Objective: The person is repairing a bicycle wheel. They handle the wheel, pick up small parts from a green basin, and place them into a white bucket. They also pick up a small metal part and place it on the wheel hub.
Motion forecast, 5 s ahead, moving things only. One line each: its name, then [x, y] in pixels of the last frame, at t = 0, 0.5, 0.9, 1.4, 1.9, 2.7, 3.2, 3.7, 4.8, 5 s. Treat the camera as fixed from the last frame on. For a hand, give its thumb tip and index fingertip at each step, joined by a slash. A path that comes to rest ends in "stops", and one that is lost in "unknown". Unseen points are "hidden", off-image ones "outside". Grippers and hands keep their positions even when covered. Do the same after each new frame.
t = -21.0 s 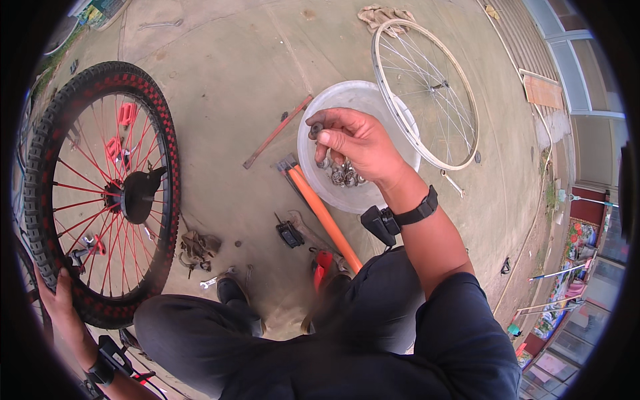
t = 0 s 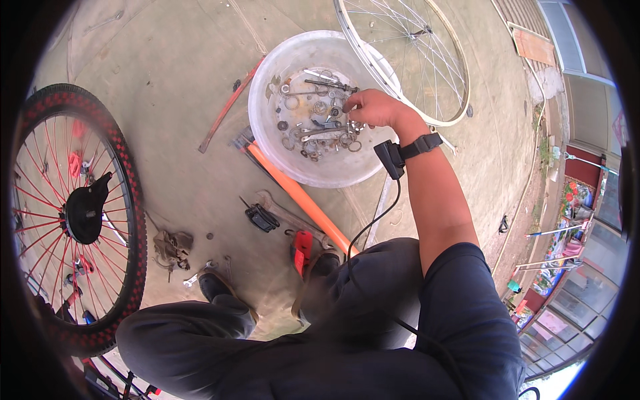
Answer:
black bicycle wheel with red spokes: hidden [69, 220] [53, 237] [55, 275] [73, 184] [77, 195] [74, 200] [76, 194] [62, 195] [59, 195]
small dark metal axle nut: hidden hidden hidden hidden hidden hidden [335, 95] [339, 104] outside hidden
right hand: [353, 116]/[347, 112] [378, 154]/[375, 143] [395, 264]/[390, 244] [416, 356]/[414, 337] [358, 157]/[360, 137] [339, 98]/[343, 97] [333, 103]/[339, 96] [331, 111]/[336, 107] outside/[155, 385] unknown

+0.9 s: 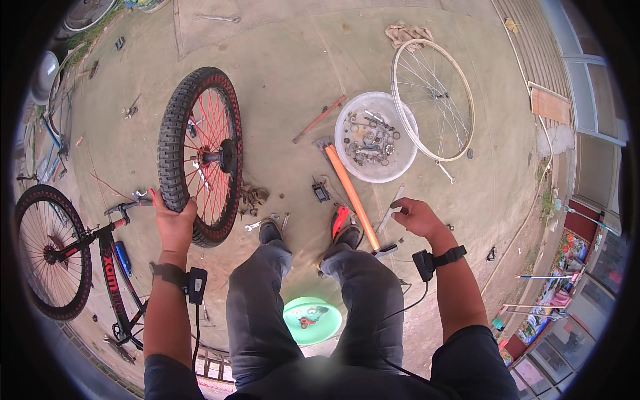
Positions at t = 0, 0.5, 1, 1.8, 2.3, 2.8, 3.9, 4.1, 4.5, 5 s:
black bicycle wheel with red spokes: [204, 157] [214, 176] [231, 134] [207, 141] [200, 143] [212, 140] [249, 137] [253, 137] [239, 185] [222, 220]
small dark metal axle nut: hidden hidden hidden hidden [379, 128] [381, 136] [367, 183] [370, 197] [366, 213] [353, 224]
left hand: [190, 198]/[175, 190] [183, 196]/[172, 189] [194, 173]/[179, 159] [166, 194]/[148, 179] [159, 202]/[136, 188] [175, 199]/[154, 181] [243, 191]/[218, 169] [245, 188]/[223, 163] [222, 219]/[201, 194] [211, 268]/[190, 246]
right hand: [395, 215]/[394, 210] [399, 282]/[400, 276] [386, 168]/[389, 157] [381, 130]/[384, 130] [377, 133]/[381, 129] [376, 139]/[379, 137] [382, 188]/[364, 173] [385, 200]/[367, 189] [381, 218]/[371, 213] [371, 235]/[358, 215]

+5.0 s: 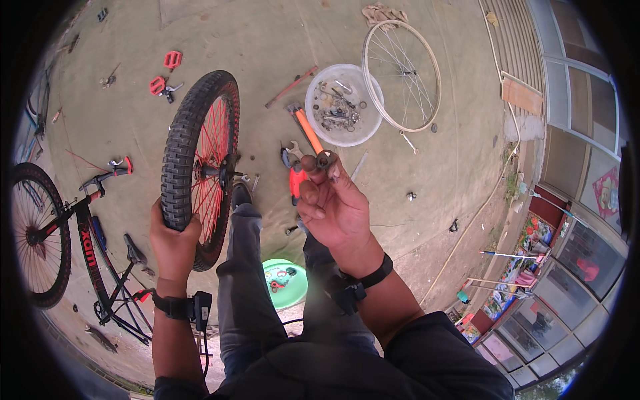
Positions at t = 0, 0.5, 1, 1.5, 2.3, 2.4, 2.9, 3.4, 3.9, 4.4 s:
black bicycle wheel with red spokes: [204, 170] [197, 177] [198, 185] [195, 189] [168, 202] [165, 207] [159, 214] stops
small dark metal axle nut: [324, 160] [319, 167] [316, 178] [306, 185] [311, 190] [307, 193] [286, 213] [269, 223] [268, 221] [256, 202]
left hand: [192, 216]/[172, 197] [190, 238]/[165, 218] [193, 251]/[165, 229] [192, 257]/[165, 235] [159, 261]/[144, 249] [147, 265]/[137, 254] [141, 274]/[133, 266] [142, 273]/[128, 257] [139, 271]/[132, 260] [143, 278]/[131, 264]
right hand: [339, 170]/[328, 152] [331, 179]/[314, 151] [333, 187]/[308, 164] [321, 193]/[300, 169] [321, 195]/[306, 179] [318, 199]/[301, 182] [291, 221]/[281, 198] [272, 233]/[263, 216] [267, 231]/[265, 214] [253, 207]/[252, 195]

